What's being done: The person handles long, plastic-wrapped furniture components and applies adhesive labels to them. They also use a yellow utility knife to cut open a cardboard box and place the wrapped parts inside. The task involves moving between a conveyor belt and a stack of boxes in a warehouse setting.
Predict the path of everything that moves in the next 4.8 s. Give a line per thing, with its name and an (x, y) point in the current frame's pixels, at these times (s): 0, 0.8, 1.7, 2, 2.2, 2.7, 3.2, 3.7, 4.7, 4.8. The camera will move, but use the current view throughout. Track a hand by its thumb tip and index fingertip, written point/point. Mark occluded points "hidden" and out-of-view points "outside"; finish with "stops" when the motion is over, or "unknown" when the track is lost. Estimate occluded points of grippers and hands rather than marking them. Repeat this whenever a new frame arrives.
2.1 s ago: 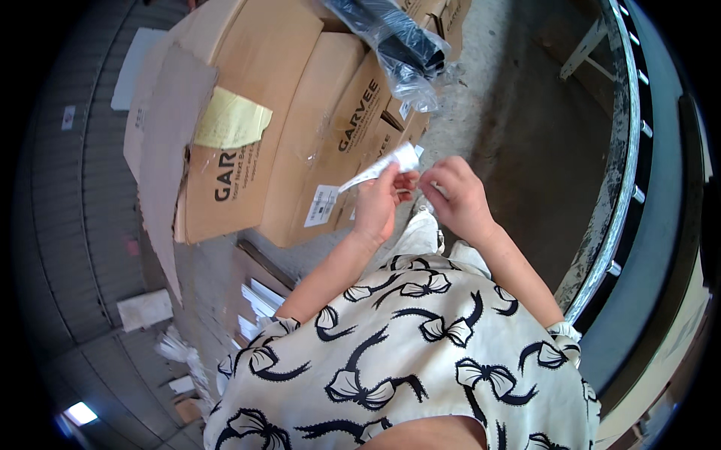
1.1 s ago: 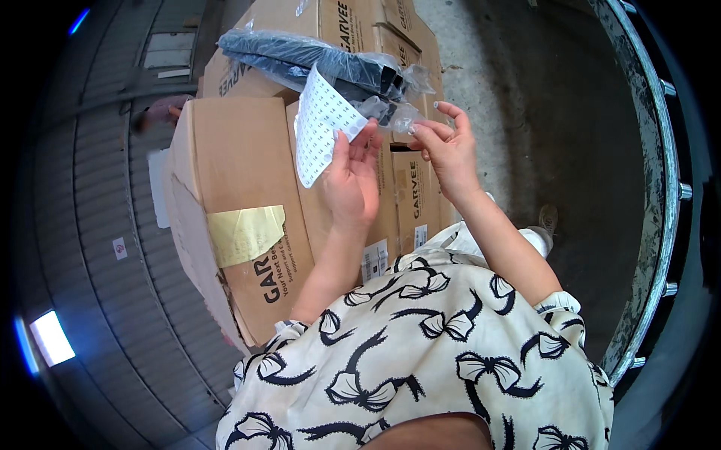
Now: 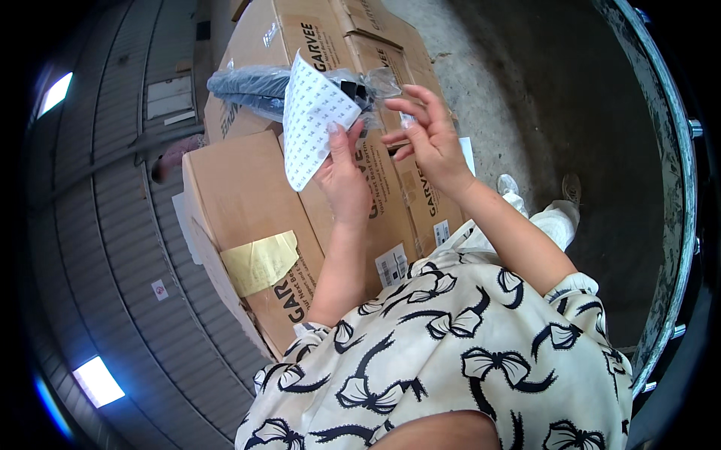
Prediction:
bundle of long black bars in plastic wrap: (282, 90) (282, 90) (301, 82) (308, 81) (313, 82) (311, 82) (311, 87) (316, 86) stops
left hand: (334, 130)/(332, 112) (334, 132)/(331, 115) (354, 131)/(346, 111) (350, 133)/(340, 111) (343, 131)/(336, 109) (338, 133)/(337, 112) (331, 135)/(332, 112) (331, 133)/(330, 112) unknown
right hand: (406, 126)/(409, 88) (382, 126)/(403, 93) (366, 103)/(384, 83) (372, 118)/(382, 94) (378, 110)/(385, 92) (362, 126)/(370, 113) (359, 132)/(368, 107) (389, 130)/(386, 124) (369, 129)/(367, 126) (367, 129)/(364, 126)

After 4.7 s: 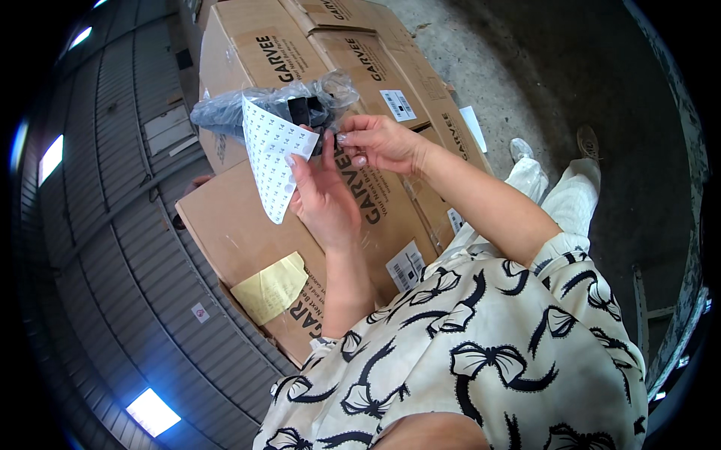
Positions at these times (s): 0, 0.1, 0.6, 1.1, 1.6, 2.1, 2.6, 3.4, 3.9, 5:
white sticker sheet printed with number 14: (273, 154) (273, 154) (276, 156) (285, 167) (567, 146) (568, 129) (577, 137) outside (194, 10) (227, 172)
white numbered sticker sheet: (474, 128) (474, 128) (474, 128) (474, 128) (474, 128) (474, 128) (530, 111) outside (227, 3) (206, 191)
right hand: (343, 138)/(340, 134) (342, 137)/(339, 135) (338, 140)/(333, 136) (357, 166)/(335, 164) (574, 151)/(573, 147) (584, 139)/(587, 139) (592, 144)/(582, 145) outside outside outside

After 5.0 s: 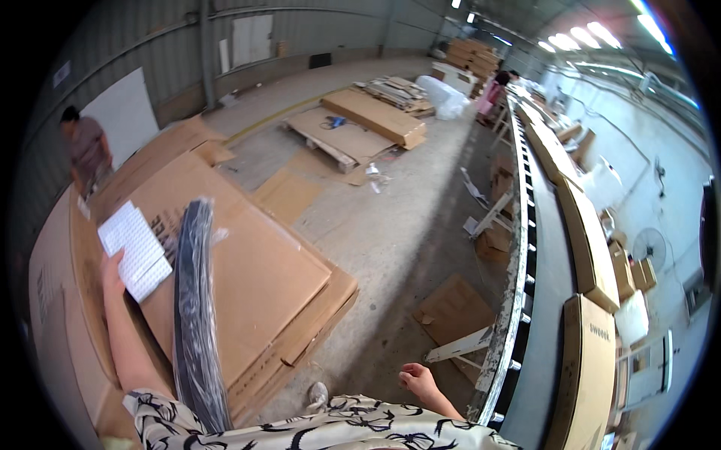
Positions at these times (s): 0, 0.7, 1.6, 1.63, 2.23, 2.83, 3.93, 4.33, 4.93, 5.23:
white sticker sheet printed with number 14: (137, 253) (145, 272) (154, 271) stops
white numbered sticker sheet: (115, 228) (135, 269) hidden hidden hidden hidden hidden hidden hidden hidden
bundle of long black bars in plastic wrap: (195, 321) (195, 321) (214, 316) (219, 297) (220, 341) (221, 354) (206, 322) (200, 354) stops
left hand: (122, 254)/(118, 241) (160, 287)/(143, 278) (225, 346)/(191, 315) (233, 337)/(200, 306) (252, 344)/(204, 317) outside outside/(264, 448) (231, 329)/(227, 326) (408, 199)/(403, 197) (424, 177)/(420, 176)
right hand: (401, 373)/(401, 369) (360, 359)/(359, 352) (415, 375)/(416, 371) (415, 371)/(416, 368) (252, 302)/(245, 299) (286, 399)/(285, 404) (355, 391)/(345, 387) (493, 330)/(494, 329) (481, 291)/(485, 294) (475, 266)/(477, 270)

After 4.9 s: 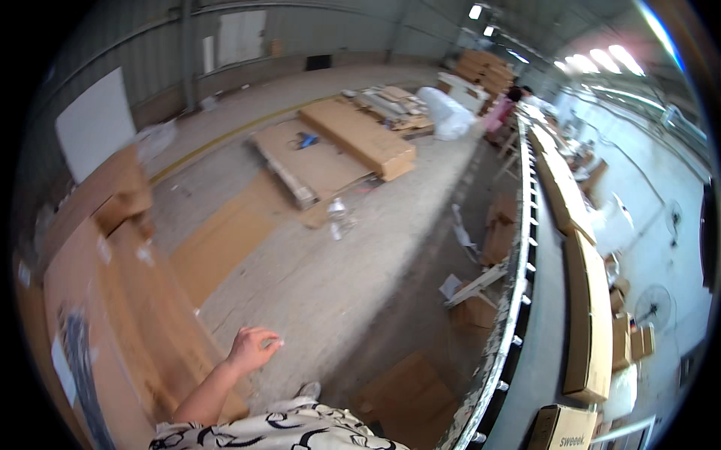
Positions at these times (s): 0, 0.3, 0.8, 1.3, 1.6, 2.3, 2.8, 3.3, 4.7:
left hand: (281, 346)/(277, 339) (334, 289)/(330, 282) (291, 297)/(285, 299) (354, 199)/(350, 200) (391, 226)/(388, 226) (386, 353)/(388, 355) outside outside unknown
right hand: (402, 440)/(408, 442) (411, 396)/(414, 399) (437, 291)/(436, 293) (402, 376)/(398, 381) (320, 332)/(317, 332) (265, 416)/(265, 418) (241, 429)/(241, 427) outside unknown

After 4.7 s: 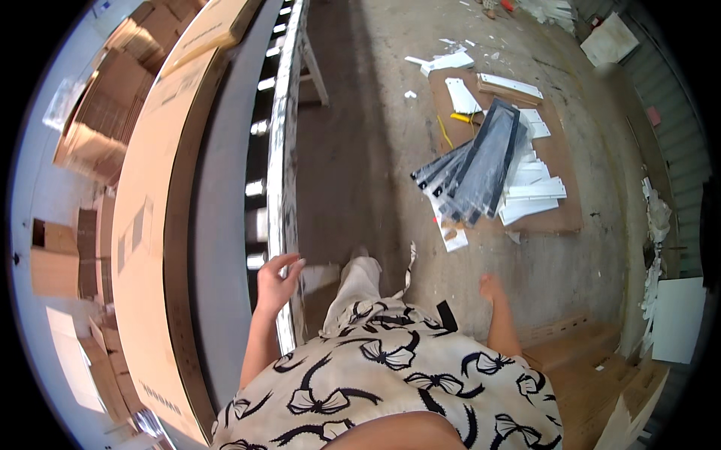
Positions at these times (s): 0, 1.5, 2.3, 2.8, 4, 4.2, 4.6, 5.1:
yellow utility knife: (462, 117) (468, 103) (391, 268) (360, 448) outside hidden outside outside
left hand: (303, 258)/(299, 251) (378, 93)/(385, 87) (437, 138)/(436, 135) (463, 403)/(468, 403) outside outside outside outside
right hand: (486, 283)/(487, 287) (449, 128)/(448, 132) (365, 261)/(366, 275) (341, 420)/(339, 412) outside outside outside outside

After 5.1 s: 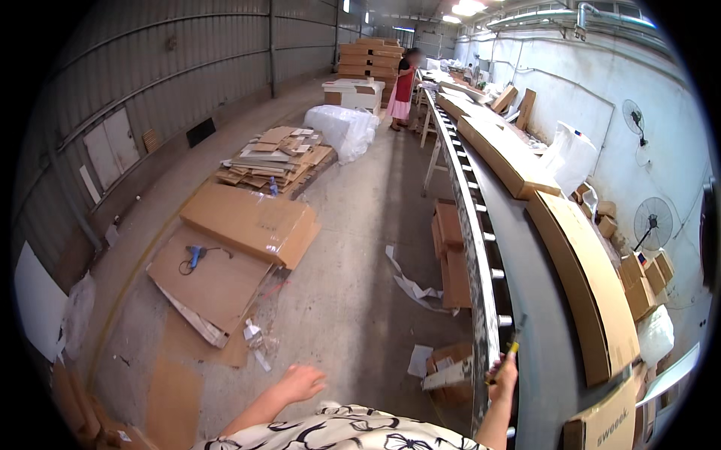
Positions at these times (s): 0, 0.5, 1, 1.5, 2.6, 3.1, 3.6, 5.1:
yellow utility knife: (509, 351) (452, 234) (425, 156) (415, 130) (418, 117) (410, 124) (404, 118) (378, 133)
single long black bar in plastic sleeve: hidden hidden (404, 73) (404, 73) (404, 73) (388, 73) (399, 86) (398, 106)
left hand: (323, 389)/(322, 378) (335, 229)/(332, 228) (353, 169)/(351, 170) (363, 126)/(361, 127) (385, 88)/(384, 86) (386, 91)/(387, 89) (396, 86)/(398, 86) (412, 115)/(409, 117)
right hand: (513, 352)/(502, 356) (448, 231)/(449, 238) (422, 156)/(422, 160) (413, 129)/(414, 132) (416, 117)/(415, 119) (409, 123)/(410, 125) (403, 117)/(401, 119) (377, 130)/(374, 133)

